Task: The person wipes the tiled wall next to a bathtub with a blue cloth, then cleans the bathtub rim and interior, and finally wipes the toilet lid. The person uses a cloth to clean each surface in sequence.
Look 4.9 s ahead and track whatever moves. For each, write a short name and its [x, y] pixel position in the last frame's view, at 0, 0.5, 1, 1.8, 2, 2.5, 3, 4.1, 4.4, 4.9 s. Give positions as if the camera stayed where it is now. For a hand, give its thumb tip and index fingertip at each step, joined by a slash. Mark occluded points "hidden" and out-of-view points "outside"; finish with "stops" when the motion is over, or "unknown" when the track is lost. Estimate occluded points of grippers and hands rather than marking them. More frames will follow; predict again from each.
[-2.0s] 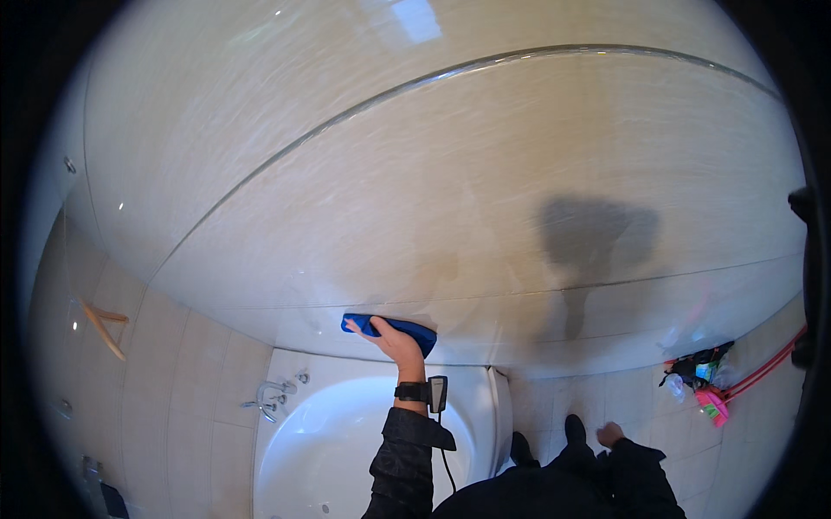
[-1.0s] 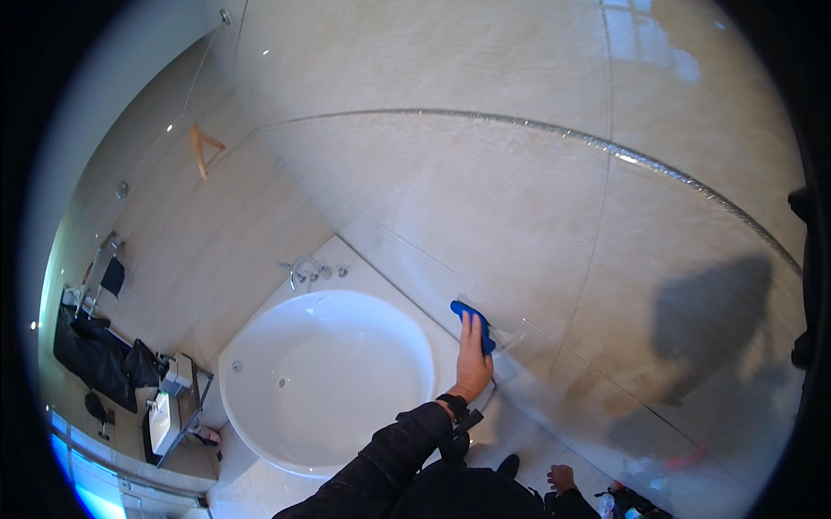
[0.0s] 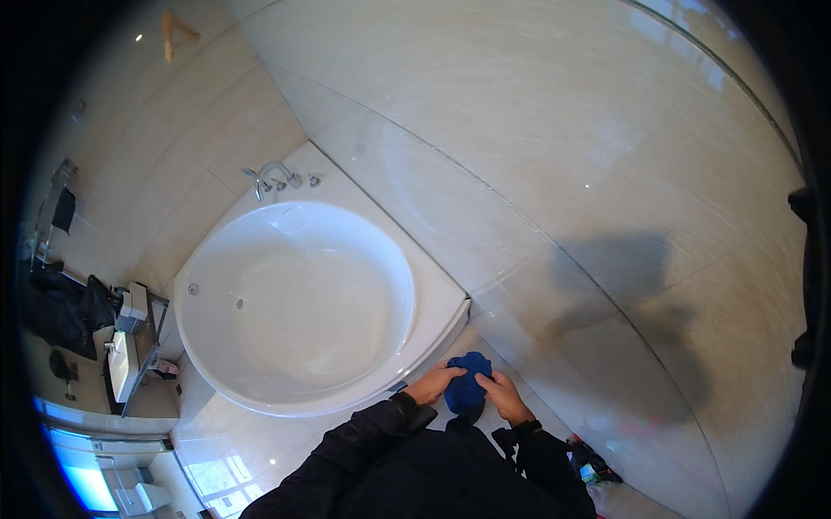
blue cloth: [467, 383] [417, 392] [399, 397] [433, 312] [434, 312] [425, 278] [407, 255] [399, 237] [428, 292] [423, 283]
left hand: [465, 369]/[470, 368] [404, 380]/[411, 372] [382, 400]/[385, 394] [402, 362]/[392, 354] [402, 365]/[391, 359] [411, 368]/[405, 367] [414, 366]/[407, 365] [409, 368]/[405, 365] stops
right hand: [477, 375]/[473, 374] [426, 384]/[435, 377] [405, 391]/[409, 384] [453, 317]/[459, 303] [436, 322]/[443, 301] [417, 286]/[415, 269] [405, 265]/[399, 255] [403, 248]/[400, 228] [429, 308]/[433, 284] [422, 291]/[421, 271]

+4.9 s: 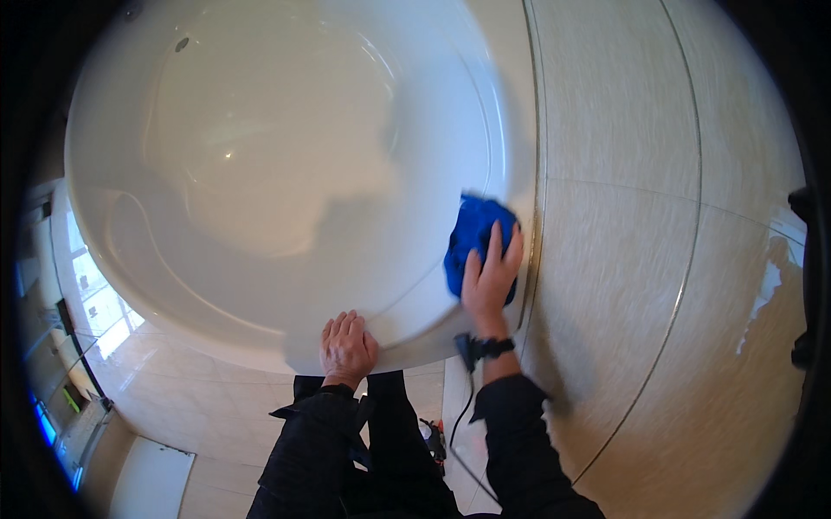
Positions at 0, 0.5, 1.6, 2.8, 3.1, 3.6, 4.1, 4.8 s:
blue cloth: [482, 243] [484, 273] [480, 313] [391, 320] [292, 331] [402, 288] [380, 287] [471, 174]
left hand: [364, 333]/[360, 318] [365, 333]/[362, 319] [369, 331]/[364, 317] [285, 320]/[283, 314] [233, 306]/[229, 295] [237, 309]/[234, 300] [237, 319]/[235, 309] [242, 330]/[239, 317]
right hand: [471, 250]/[496, 224] [475, 294]/[496, 271] [454, 335]/[480, 314] [363, 326]/[369, 307] [272, 341]/[272, 314] [397, 299]/[401, 274] [363, 303]/[375, 274] [458, 194]/[458, 166]

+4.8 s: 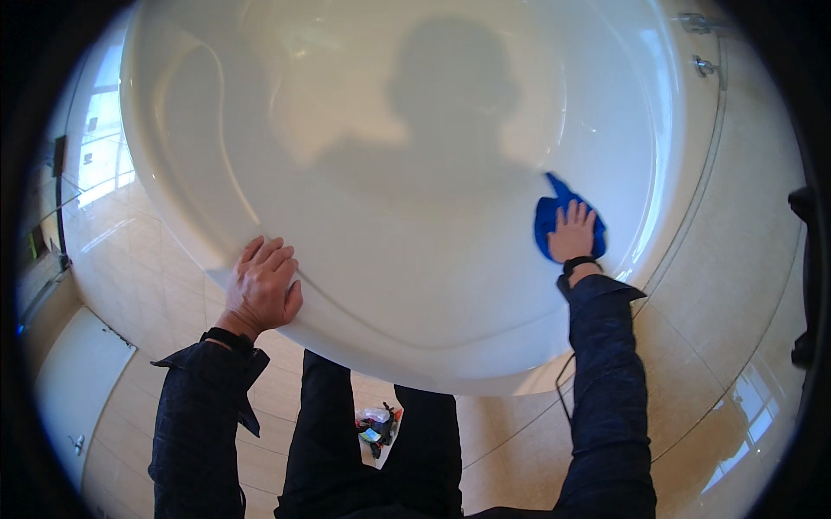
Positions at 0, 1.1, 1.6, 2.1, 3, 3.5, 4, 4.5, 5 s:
blue cloth: [566, 223] [503, 261] [485, 277] [352, 223] [358, 214] [357, 296] [396, 292] [346, 310] [489, 326]
left hand: [290, 281]/[292, 264] [289, 282]/[289, 265] [290, 278]/[291, 261] [298, 276]/[305, 256] [306, 288]/[310, 261] [312, 292]/[304, 253] [311, 287]/[303, 260] [304, 282]/[297, 257] [299, 274]/[296, 253]
right hand: [546, 234]/[558, 208] [492, 275]/[497, 251] [462, 291]/[483, 266] [353, 228]/[354, 218] [349, 223]/[357, 212] [353, 318]/[355, 279] [385, 300]/[397, 281] [337, 338]/[344, 298] [466, 337]/[482, 320]

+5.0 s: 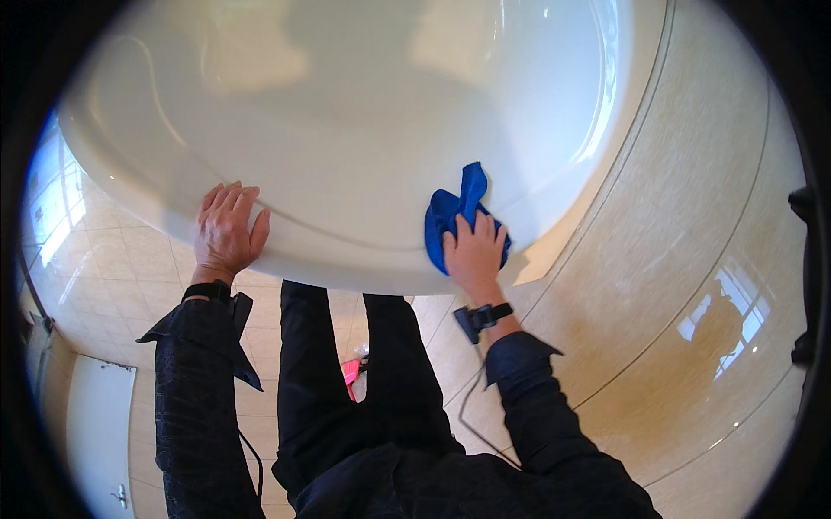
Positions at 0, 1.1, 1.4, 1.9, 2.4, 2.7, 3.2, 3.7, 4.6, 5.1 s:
blue cloth: [464, 222] [498, 205] [317, 229] [423, 250] [585, 95] [552, 103] [285, 181] [335, 251] [313, 226] [376, 239]
left hand: [260, 210]/[253, 191] [255, 211]/[252, 192] [256, 213]/[251, 193] [253, 215]/[248, 196] [251, 218]/[250, 197] [254, 218]/[253, 198] [264, 219]/[257, 185] [281, 218]/[260, 179] [276, 204]/[257, 170] [156, 151]/[115, 158]
right hand: [442, 237]/[455, 217] [481, 219]/[493, 199] [309, 249]/[316, 217] [416, 274]/[422, 242] [580, 118]/[585, 87] [541, 113]/[543, 92] [288, 186]/[286, 171] [333, 288]/[318, 253] [303, 245]/[304, 215] [368, 249]/[375, 227]

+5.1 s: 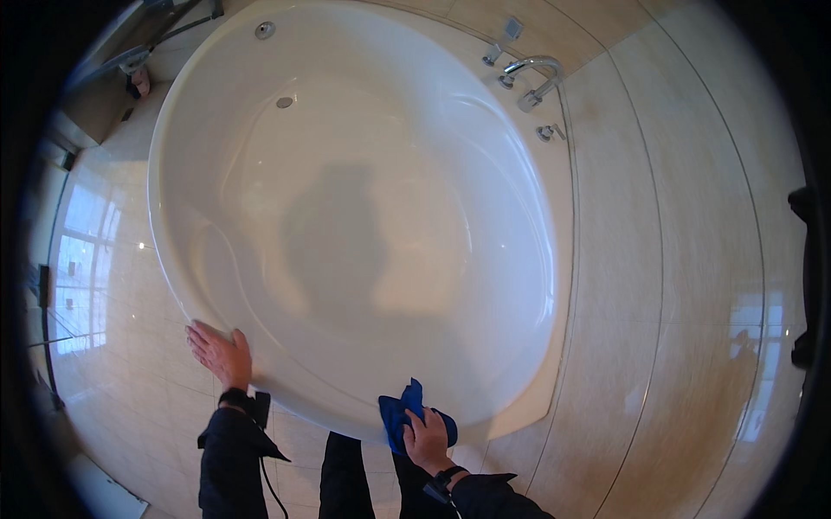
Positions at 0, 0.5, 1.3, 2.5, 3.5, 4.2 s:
blue cloth: [412, 418] [332, 398] [354, 380] [324, 378] [295, 330] [411, 361]
left hand: [236, 332]/[200, 323] [226, 323]/[202, 333] [225, 322]/[205, 334] [220, 325]/[201, 332] [215, 334]/[195, 342] [211, 330]/[192, 341]
right hand: [406, 425]/[410, 409] [323, 408]/[322, 383] [352, 387]/[345, 376] [326, 396]/[320, 376] [288, 333]/[290, 329] [401, 375]/[403, 364]

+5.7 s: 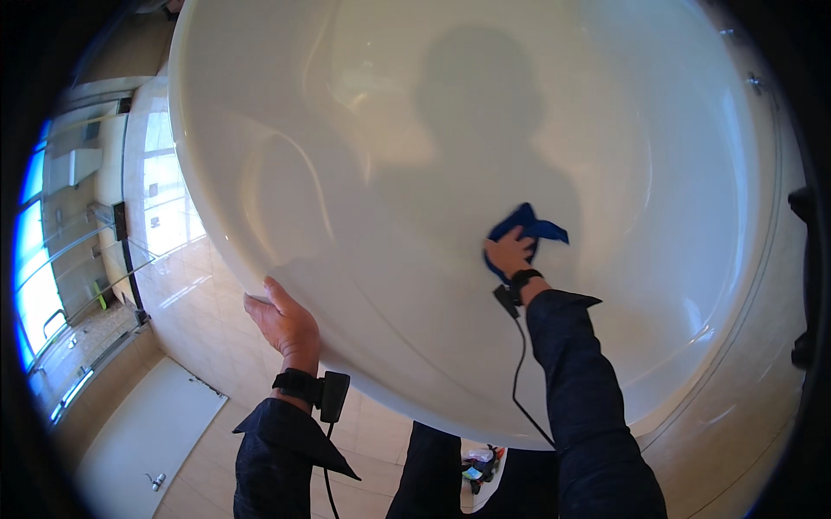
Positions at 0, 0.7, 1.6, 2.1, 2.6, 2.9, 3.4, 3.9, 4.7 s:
blue cloth: [518, 237] [503, 261] [387, 305] [586, 409] [593, 399] [595, 396] [596, 396] [544, 415] [582, 419]
left hand: [269, 274]/[256, 283] [281, 266]/[265, 274] [290, 261]/[271, 274] [294, 256]/[271, 273] [294, 245]/[266, 264] [295, 236]/[263, 255] stops
right hand: [496, 240]/[532, 227] [482, 296]/[480, 279] [383, 352]/[383, 321] [562, 421]/[574, 405] [570, 412]/[580, 398] [576, 410]/[585, 396] [579, 411]/[586, 397] [523, 403]/[537, 394] [559, 421]/[584, 420]

